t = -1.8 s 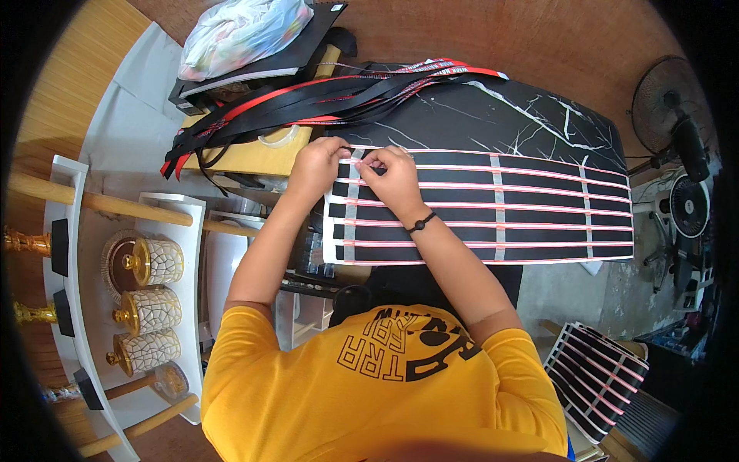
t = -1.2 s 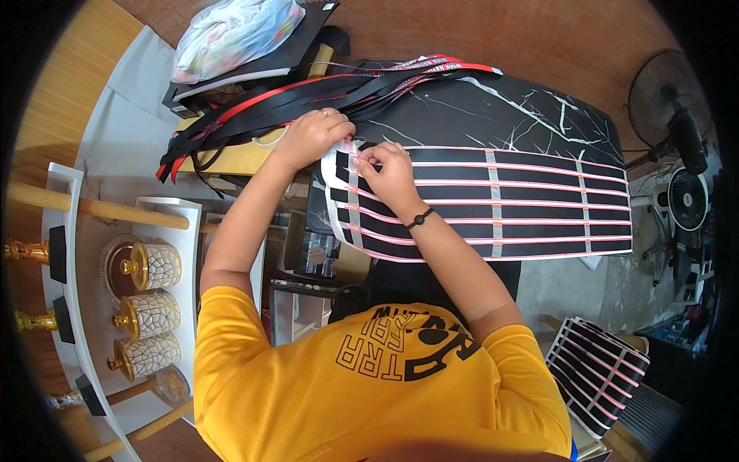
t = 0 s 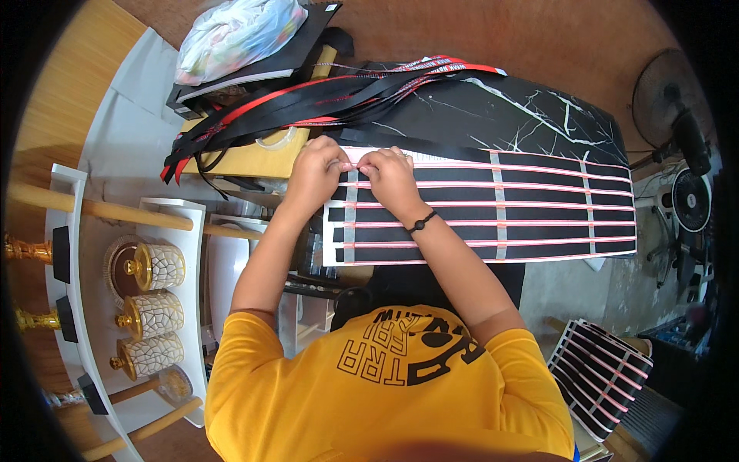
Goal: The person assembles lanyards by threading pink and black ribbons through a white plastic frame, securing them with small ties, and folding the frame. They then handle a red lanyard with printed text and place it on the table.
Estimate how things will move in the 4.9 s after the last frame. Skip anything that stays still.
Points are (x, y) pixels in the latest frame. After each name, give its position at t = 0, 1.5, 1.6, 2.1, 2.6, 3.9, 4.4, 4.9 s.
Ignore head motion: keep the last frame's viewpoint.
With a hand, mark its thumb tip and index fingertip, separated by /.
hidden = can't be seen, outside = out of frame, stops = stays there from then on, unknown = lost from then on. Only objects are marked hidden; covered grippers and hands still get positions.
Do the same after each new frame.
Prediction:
gray tape strip with red marks: (350, 214) (348, 221) (346, 221) (346, 216) (338, 242) (329, 278) (313, 289) (319, 295)
left hand: (346, 166)/(344, 162) (319, 233)/(315, 233) (307, 233)/(300, 234) (307, 237)/(301, 236) (293, 267)/(283, 266) (295, 319)/(292, 314) (275, 333)/(263, 323) (278, 339)/(274, 331)
right hand: (364, 168)/(364, 168) (351, 172)/(366, 174) (349, 169)/(364, 176) (337, 195)/(360, 195) (338, 183)/(363, 195) (343, 209)/(363, 210) (343, 203)/(364, 207) (341, 231)/(362, 236)

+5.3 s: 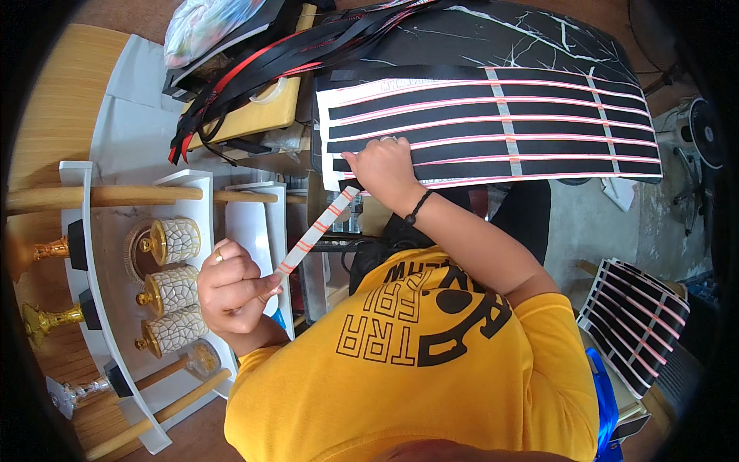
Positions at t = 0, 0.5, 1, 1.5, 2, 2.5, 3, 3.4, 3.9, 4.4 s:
gray tape strip with red marks: (316, 231) (310, 242) (332, 223) (328, 197) hidden hidden hidden hidden hidden hidden
gray tape strip with red marks: (507, 119) (507, 119) (507, 119) (507, 119) (507, 119) (507, 119) (507, 119) (507, 119) (507, 119) (453, 127)
left hand: (275, 298)/(274, 278) (272, 297)/(267, 286) (314, 235)/(303, 231) (314, 194)/(309, 195) (254, 192)/(251, 192) (286, 160)/(293, 165) (291, 106)/(285, 112) (435, 82)/(430, 71) (438, 77)/(419, 56) (433, 78)/(423, 61)
right hand: (345, 160)/(368, 167) (346, 158)/(369, 165) (444, 111)/(450, 112) (487, 111)/(490, 103) (438, 134)/(438, 116) (440, 145)/(439, 125) (461, 89)/(457, 76) (457, 83)/(453, 71) (456, 84)/(451, 69) (449, 84)/(450, 69)

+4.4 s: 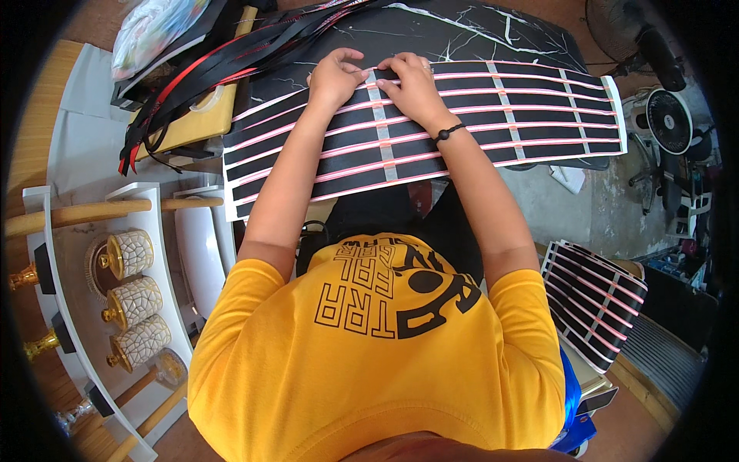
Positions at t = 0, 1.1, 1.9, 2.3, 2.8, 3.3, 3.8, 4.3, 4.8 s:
gray tape strip with red marks: (381, 125) (374, 129) (374, 138) (374, 138) (377, 133) (377, 124) (379, 125) (382, 125) (384, 121)
left hand: (366, 76)/(357, 59) (369, 80)/(362, 67) (372, 87)/(369, 87) (370, 88)/(367, 87) (372, 79)/(370, 76) (371, 100)/(360, 102) (379, 99)/(363, 90) (380, 95)/(363, 92) (377, 103)/(363, 96)
right hand: (381, 82)/(382, 67) (373, 89)/(390, 76) (375, 96)/(384, 88) (374, 96)/(383, 89) (382, 91)/(387, 86) (387, 80)/(390, 76) (388, 80)/(390, 79) (389, 79)/(391, 77) (384, 86)/(384, 82)

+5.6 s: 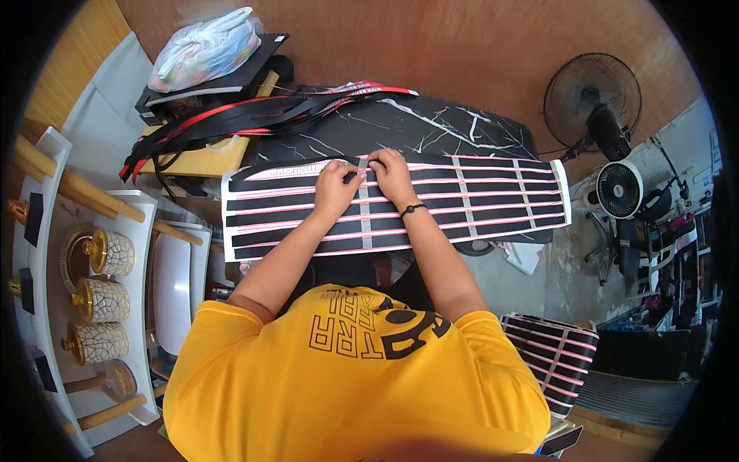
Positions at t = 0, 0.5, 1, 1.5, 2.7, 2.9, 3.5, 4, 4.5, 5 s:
left hand: (364, 177)/(357, 171) (363, 170)/(355, 170) (362, 170)/(355, 171) (362, 169)/(356, 169) (361, 175)/(357, 169) (360, 175)/(356, 166) (362, 170)/(352, 151) (346, 189)/(339, 174) (341, 202)/(324, 192) (331, 199)/(318, 194)
right hand: (372, 164)/(371, 159) (370, 164)/(373, 160) (371, 163)/(374, 157) (370, 160)/(373, 155) (374, 173)/(373, 169) (370, 170)/(374, 169) (369, 168)/(373, 167) (371, 159)/(375, 160) (358, 169)/(373, 173) (360, 181)/(374, 186)

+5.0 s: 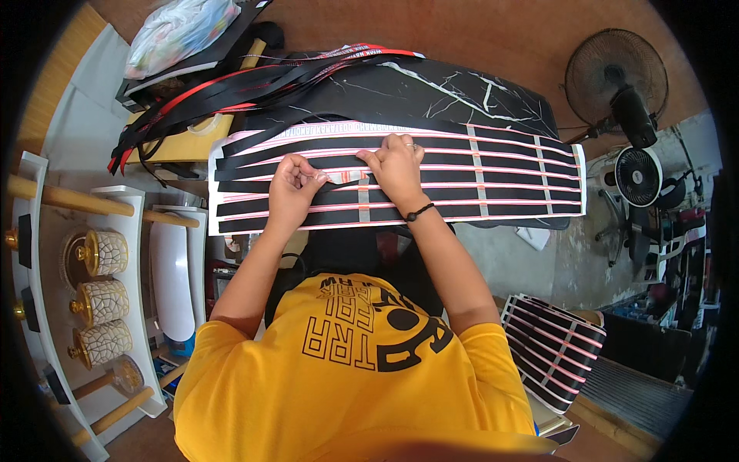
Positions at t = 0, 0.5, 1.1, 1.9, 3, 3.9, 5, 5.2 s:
white sheet with black ribbons and pink stripes: (400, 177) (401, 172) (401, 173) (399, 175) (386, 170) (353, 167) stops
gray tape strip with red marks: (360, 181) (348, 203) (342, 212) (332, 243) (187, 199) (235, 299) hidden hidden
left hand: (325, 178)/(309, 174) (311, 218)/(290, 213) (307, 230)/(283, 229) (294, 270)/(270, 271) (173, 181)/(173, 168) (227, 316)/(226, 316) (278, 402)/(278, 407) (284, 399)/(282, 404)
right hand: (358, 155)/(375, 160) (359, 151)/(376, 156) (355, 169)/(371, 175) (355, 181)/(374, 191) (362, 177)/(379, 187) (370, 175)/(387, 184) (377, 171)/(400, 183) (375, 169)/(397, 181)

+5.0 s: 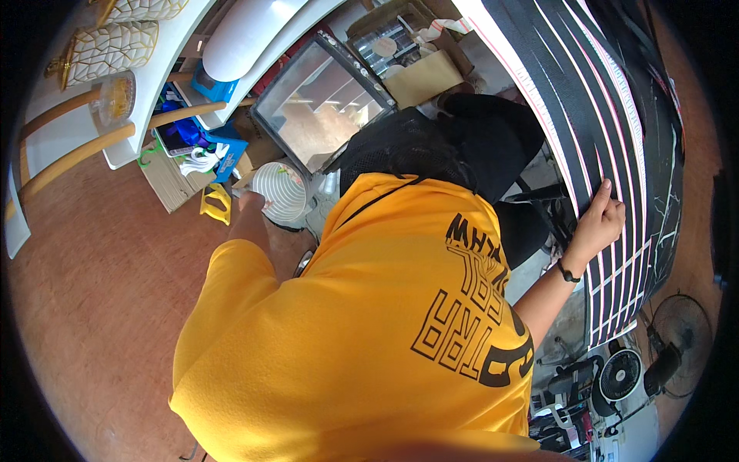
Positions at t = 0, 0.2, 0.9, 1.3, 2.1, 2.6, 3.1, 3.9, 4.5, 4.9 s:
white sheet with black ribbons and pink stripes: (589, 150) (591, 148) (592, 147) (595, 152) (596, 177) (578, 176) (574, 171) (574, 169) (576, 175) (581, 177)
left hand: (258, 195)/(253, 198) (265, 194)/(258, 196) (252, 187)/(247, 190) (307, 73)/(295, 72) (636, 217)/(649, 208) (628, 187)/(641, 176) (626, 185)/(642, 175) (638, 196)/(635, 187) (637, 192)/(636, 186) (632, 196)/(640, 190)
right hand: (604, 180)/(596, 202) (605, 177)/(597, 199) (605, 175)/(597, 197) (601, 173)/(593, 191) (595, 231)/(607, 230) (629, 213)/(641, 216) (625, 194)/(638, 202) (631, 191)/(634, 195) (633, 196)/(637, 200) (632, 204)/(638, 204)

